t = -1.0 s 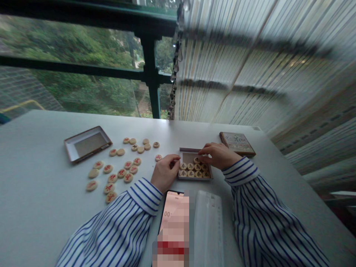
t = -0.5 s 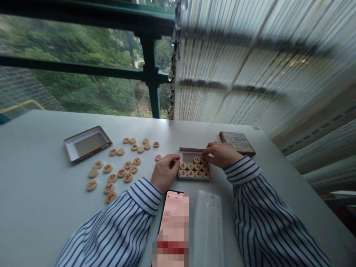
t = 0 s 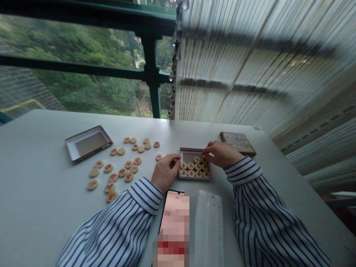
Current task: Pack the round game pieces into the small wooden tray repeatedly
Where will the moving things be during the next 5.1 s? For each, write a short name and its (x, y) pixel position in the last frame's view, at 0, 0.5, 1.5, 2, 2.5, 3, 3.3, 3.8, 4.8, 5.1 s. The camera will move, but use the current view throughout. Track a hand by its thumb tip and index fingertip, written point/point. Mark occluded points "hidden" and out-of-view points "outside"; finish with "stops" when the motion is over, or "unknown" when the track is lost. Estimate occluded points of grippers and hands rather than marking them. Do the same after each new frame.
round wooden game piece with red character: (141, 149) (141, 149) (141, 149) (141, 149) (141, 149) (141, 149) (141, 148) (131, 146) (119, 147) (121, 151)
left hand: (179, 162)/(182, 158) (180, 161)/(181, 157) (131, 142)/(132, 140) (123, 149)/(127, 144) (128, 152)/(132, 146) (128, 152)/(132, 146) (129, 152)/(132, 146) (133, 152)/(131, 143) (120, 150)/(122, 143) (121, 154)/(124, 147)
right hand: (206, 157)/(202, 157) (206, 148)/(203, 147) (184, 151)/(181, 150) (153, 147)/(153, 146) (141, 150)/(142, 149) (141, 151)/(144, 150) (141, 150)/(142, 149) (128, 146)/(133, 146) (133, 142)/(135, 144) (137, 141)/(138, 143)

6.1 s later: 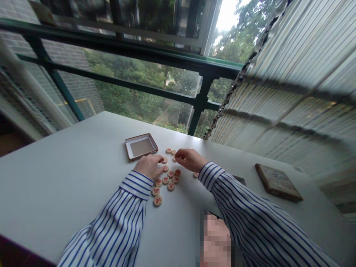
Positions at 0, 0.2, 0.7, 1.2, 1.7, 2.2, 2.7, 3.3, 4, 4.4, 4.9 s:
round wooden game piece with red character: (165, 160) (165, 160) (164, 161) (164, 155) (161, 152) (160, 154) (167, 156) (167, 158) (165, 166) stops
left hand: (164, 165)/(164, 162) (155, 158)/(158, 152) (144, 151)/(149, 145) (153, 154)/(157, 148) (164, 158)/(163, 151) (162, 158)/(163, 152) (152, 150)/(152, 144) (151, 149)/(150, 144) (150, 165)/(147, 160) (148, 171)/(145, 168) (146, 165)/(144, 164)
right hand: (176, 159)/(175, 160) (171, 160)/(169, 158) (163, 160)/(164, 160) (163, 155)/(163, 156) (164, 151)/(162, 153) (163, 152)/(163, 152) (169, 157)/(165, 157) (169, 160)/(169, 159) (169, 159)/(169, 154) (165, 161)/(165, 156) (163, 162)/(162, 158)

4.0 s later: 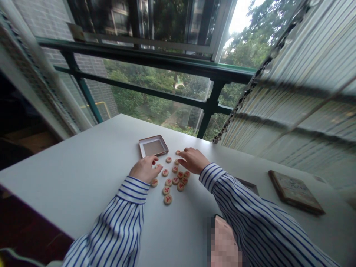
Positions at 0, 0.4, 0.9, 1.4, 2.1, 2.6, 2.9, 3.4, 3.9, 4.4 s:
round wooden game piece with black character: hidden (154, 171) (153, 167) (155, 163) (161, 163) (164, 164) (166, 165) (182, 173) (196, 177) (217, 179)
left hand: (161, 166)/(158, 161) (159, 172)/(156, 169) (157, 166)/(155, 165) (156, 161)/(157, 160) (160, 162)/(160, 160) (166, 169)/(164, 160) (170, 170)/(166, 162) (183, 178)/(182, 171) (194, 183)/(196, 173) (216, 185)/(218, 175)
right hand: (178, 161)/(178, 156) (175, 163)/(175, 158) (173, 164)/(172, 160) (166, 165)/(164, 161) (165, 168)/(162, 163) (172, 166)/(168, 162) (187, 164)/(183, 158) (210, 170)/(204, 163) (233, 181)/(225, 174) (247, 186)/(237, 178)

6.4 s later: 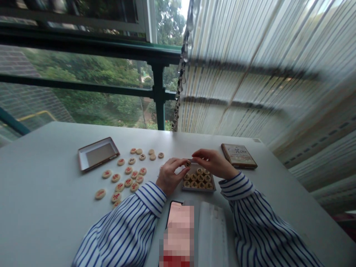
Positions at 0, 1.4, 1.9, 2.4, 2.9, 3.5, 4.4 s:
round wooden game piece with black character: (188, 163) (189, 166) (189, 166) (189, 164) (189, 164) (190, 164) (195, 165)
right hand: (195, 159)/(192, 158) (192, 163)/(189, 163) (192, 164)/(189, 162) (192, 164)/(188, 161) (191, 168)/(187, 163) (191, 169)/(188, 163) (196, 168)/(194, 165)

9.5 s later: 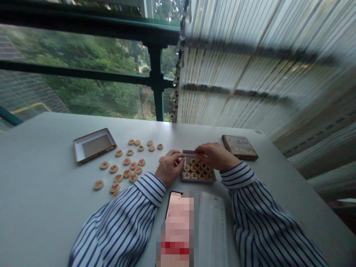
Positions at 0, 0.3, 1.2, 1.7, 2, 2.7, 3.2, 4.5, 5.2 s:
round wooden game piece with black character: (141, 148) (141, 148) (141, 148) (141, 148) (141, 148) (140, 147) (141, 147) (138, 149) (149, 152)
left hand: (184, 159)/(187, 157) (184, 160)/(187, 158) (112, 140)/(113, 137) (134, 147)/(137, 142) (128, 150)/(132, 143) (129, 152)/(133, 143) (129, 151)/(131, 143) (134, 148)/(137, 146) (146, 150)/(148, 148)
right hand: (198, 156)/(195, 154) (198, 153)/(195, 151) (193, 154)/(191, 153) (174, 146)/(172, 145) (153, 148)/(152, 146) (138, 149)/(141, 147) (138, 149)/(141, 147) (144, 152)/(143, 141) (170, 145)/(169, 135)

